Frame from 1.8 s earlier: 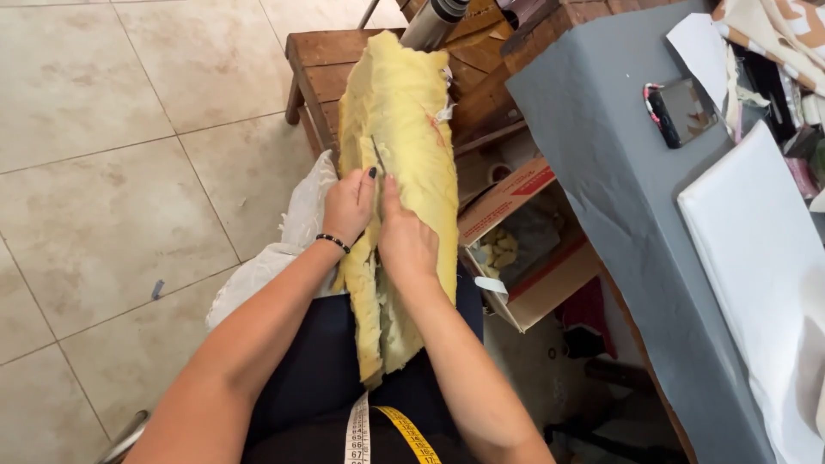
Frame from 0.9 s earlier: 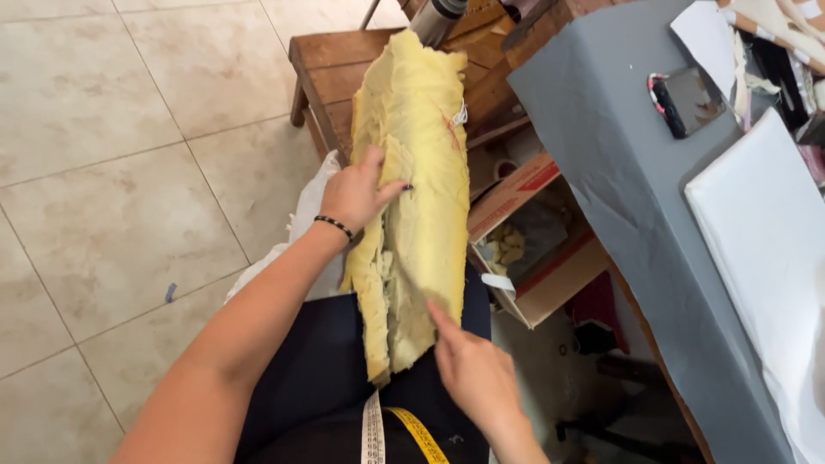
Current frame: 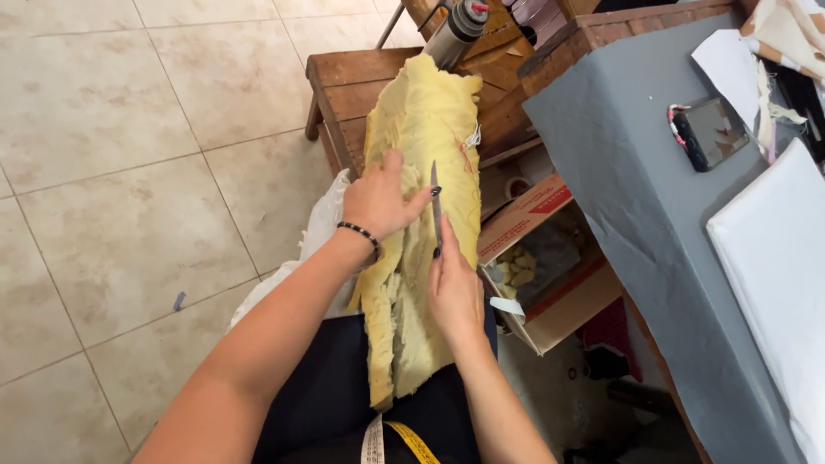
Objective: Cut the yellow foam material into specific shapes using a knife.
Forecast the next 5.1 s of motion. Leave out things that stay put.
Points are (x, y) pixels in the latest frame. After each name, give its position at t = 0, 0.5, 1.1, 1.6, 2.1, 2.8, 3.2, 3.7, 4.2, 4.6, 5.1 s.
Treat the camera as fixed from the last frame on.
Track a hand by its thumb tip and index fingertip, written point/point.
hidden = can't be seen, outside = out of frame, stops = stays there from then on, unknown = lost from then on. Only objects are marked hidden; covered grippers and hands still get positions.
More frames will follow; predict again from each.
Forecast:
yellow foam sheet: (418, 226) (427, 199) (417, 211) (424, 241) (407, 233) (437, 206) (440, 219) (418, 226) (423, 237) (398, 246) (390, 239)
knife: (437, 217) (409, 166) (391, 286) (470, 256) (416, 79) (399, 158) (402, 177) (393, 255) (470, 209) (403, 133) (394, 120)
left hand: (434, 192)/(402, 169) (383, 180)/(391, 174) (370, 182)/(377, 185) (414, 177)/(403, 157) (393, 160)/(383, 174) (382, 170)/(379, 187) (385, 176)/(384, 189) (373, 165)/(368, 182) (412, 123)/(391, 141) (392, 130)/(393, 156) (388, 132)/(386, 152)
right hand: (439, 262)/(439, 216) (408, 227)/(411, 179) (395, 336)/(392, 291) (476, 311)/(479, 256) (415, 130)/(417, 86) (401, 215)/(402, 165) (405, 240)/(405, 188) (406, 312)/(395, 262) (472, 262)/(483, 207) (411, 187)/(408, 138) (396, 169)/(396, 129)

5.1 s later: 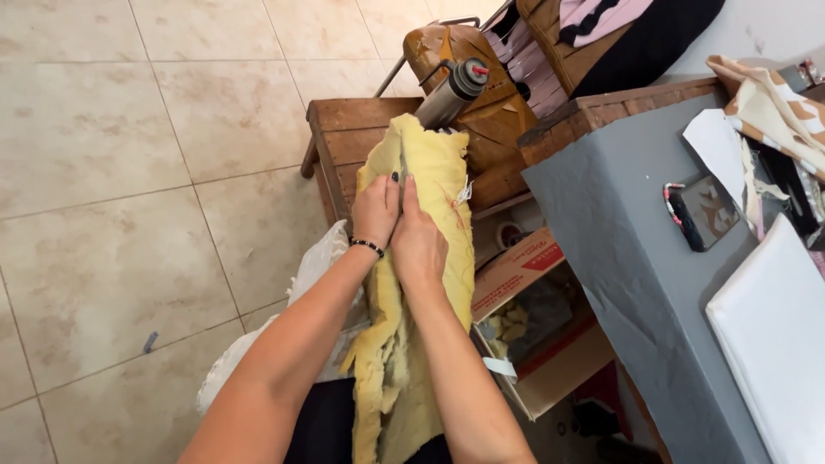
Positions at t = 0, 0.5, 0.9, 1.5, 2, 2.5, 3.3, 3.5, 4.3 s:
yellow foam sheet: (392, 281) (435, 265) (427, 283) (427, 291) (403, 287) (390, 292) (414, 291) (400, 293) (393, 299)
knife: (405, 170) (404, 226) (410, 280) (489, 342) (423, 141) (406, 200) (457, 216) (419, 196) (405, 225)
left hand: (396, 178)/(393, 196) (391, 191)/(385, 209) (395, 187)/(392, 207) (435, 168)/(399, 158) (400, 150)/(398, 167) (397, 168)/(393, 180) (398, 171)/(390, 188) (383, 172)/(391, 189) (387, 192)/(387, 205)
right hand: (405, 216)/(407, 178) (410, 283)/(408, 239) (418, 342)/(413, 290) (506, 387)/(504, 332) (424, 193)/(428, 148) (404, 255)/(410, 212) (452, 266)/(461, 215) (418, 247)/(419, 205) (410, 283)/(408, 234)

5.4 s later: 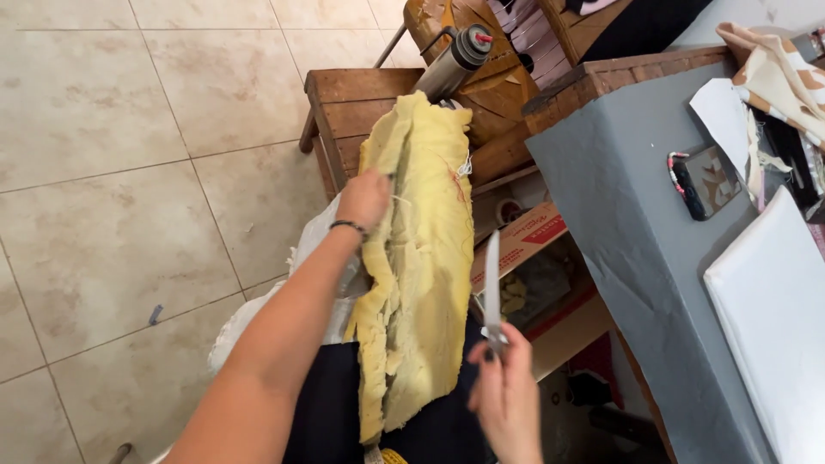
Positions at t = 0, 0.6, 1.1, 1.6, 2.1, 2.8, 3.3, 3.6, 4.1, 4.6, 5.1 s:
yellow foam sheet: (416, 255) (434, 193) (413, 238) (420, 257) (395, 255) (437, 228) (411, 254) (408, 263) (398, 264) (413, 252) (421, 255)
knife: (492, 309) (391, 144) (388, 249) (470, 301) (412, 166) (381, 171) (402, 279) (429, 219) (405, 120) (392, 260) (463, 310)
left hand: (382, 176)/(380, 196) (368, 169)/(369, 190) (360, 178)/(358, 192) (382, 167)/(384, 135) (371, 124)/(373, 131) (356, 133)/(356, 136) (384, 144)/(360, 152) (374, 150)/(381, 167) (392, 148)/(396, 165) (373, 140)/(365, 165) (379, 159)/(375, 158)
right hand: (493, 357)/(492, 325) (394, 191)/(396, 152) (398, 308)/(393, 260) (479, 348)/(482, 295) (412, 210)/(415, 166) (389, 227)/(383, 185) (425, 325)/(410, 288) (438, 269)/(434, 216) (409, 184)/(406, 135) (410, 326)/(397, 270) (475, 362)/(475, 307)

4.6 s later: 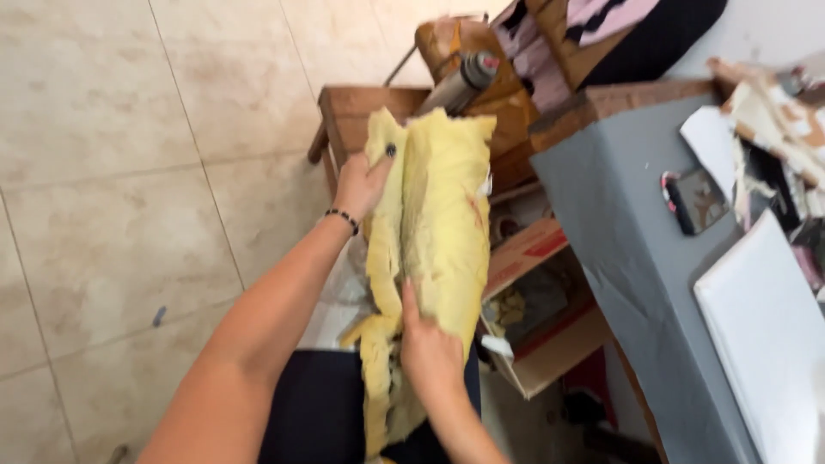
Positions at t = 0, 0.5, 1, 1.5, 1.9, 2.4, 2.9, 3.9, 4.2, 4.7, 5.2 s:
yellow foam sheet: (425, 264) (433, 268) (405, 261) (441, 239) (425, 262) (436, 260) (420, 262) (410, 258) (410, 262) (430, 256) (433, 259)
knife: (405, 271) (476, 322) (409, 130) (406, 194) (406, 282) (479, 322) (442, 255) (402, 128) (409, 146) (402, 239) (408, 322)
left hand: (393, 153)/(383, 176) (397, 171)/(393, 170) (392, 176)/(392, 165) (392, 179)/(390, 178) (377, 171)/(378, 164) (411, 162)/(398, 188) (390, 180)/(376, 185) (400, 179)/(383, 180) (403, 184)/(384, 183) (382, 181)/(370, 185) (421, 192)/(369, 169)
right hand: (419, 337)/(409, 280) (487, 375)/(487, 320) (418, 184)/(413, 143) (411, 251)/(408, 205) (427, 342)/(409, 287) (482, 372)/(491, 325) (447, 303)/(454, 254) (414, 202)/(411, 158) (412, 191)/(410, 155) (413, 303)/(403, 250) (408, 380)/(408, 331)

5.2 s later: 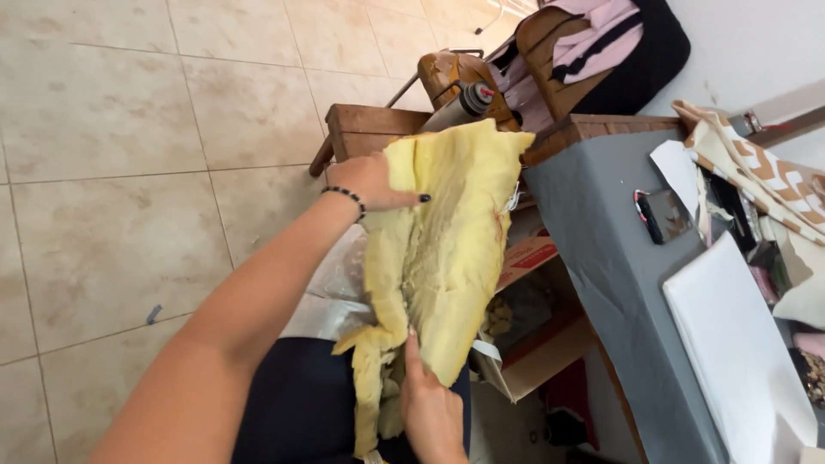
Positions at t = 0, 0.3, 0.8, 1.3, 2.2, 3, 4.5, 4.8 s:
yellow foam sheet: (436, 264) (433, 259) (455, 232) (438, 241) (424, 258) (401, 249) (429, 265) (422, 240)
knife: (411, 325) (454, 332) (399, 173) (399, 202) (442, 257) (404, 188) (460, 282) (385, 218)
left hand: (426, 201)/(377, 180) (387, 199)/(391, 193) (384, 197)/(383, 181) (381, 201)/(377, 187) (364, 185)/(367, 171) (391, 192)/(374, 182) (418, 221)/(395, 207) (369, 243)/(358, 224)
right hand: (411, 381)/(411, 333) (462, 384)/(464, 329) (411, 224)/(405, 186) (408, 257)/(406, 215) (451, 309)/(451, 263) (412, 235)/(410, 201) (470, 342)/(470, 288) (402, 256)/(391, 225)

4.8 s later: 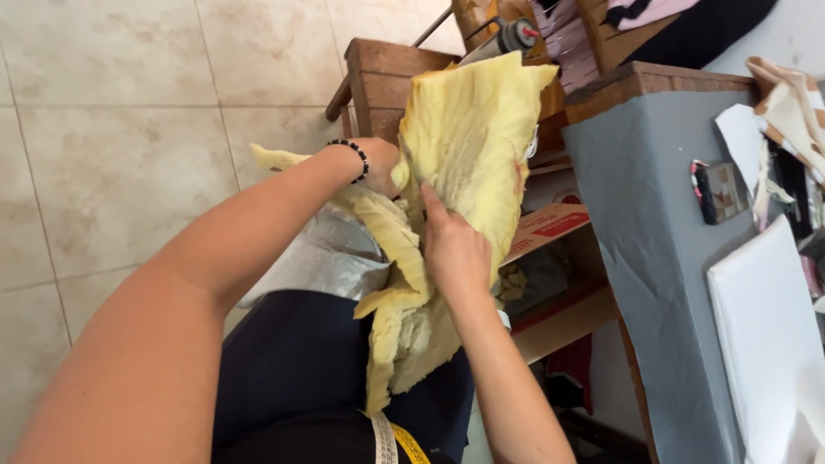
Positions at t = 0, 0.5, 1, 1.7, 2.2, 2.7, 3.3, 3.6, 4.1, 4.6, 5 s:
yellow foam sheet: (451, 204) (444, 200) (449, 221) (455, 229) (448, 223) (445, 221) (451, 226) (458, 222) (467, 232) (458, 229) (448, 227)
knife: (418, 178) (408, 183) (418, 210) (432, 285) (419, 286) (413, 218) (418, 232) (405, 215) (422, 292) (407, 310) (451, 299)
left hand: (395, 202)/(384, 181) (384, 180)/(377, 180) (384, 189)/(383, 184) (405, 191)/(413, 181) (407, 213)/(387, 199) (388, 206)/(376, 203) (384, 209)/(382, 207) (385, 214)/(381, 214) (410, 209)/(412, 189) (420, 248)/(393, 215) (391, 225)/(399, 215)
right hand: (432, 222)/(423, 186) (417, 219)/(408, 190) (430, 254)/(421, 223) (439, 342)/(438, 291) (435, 344)/(426, 296) (434, 266)/(419, 231) (445, 279)/(428, 250) (417, 240)/(409, 220) (421, 343)/(424, 298) (431, 380)/(415, 325) (467, 358)/(463, 314)

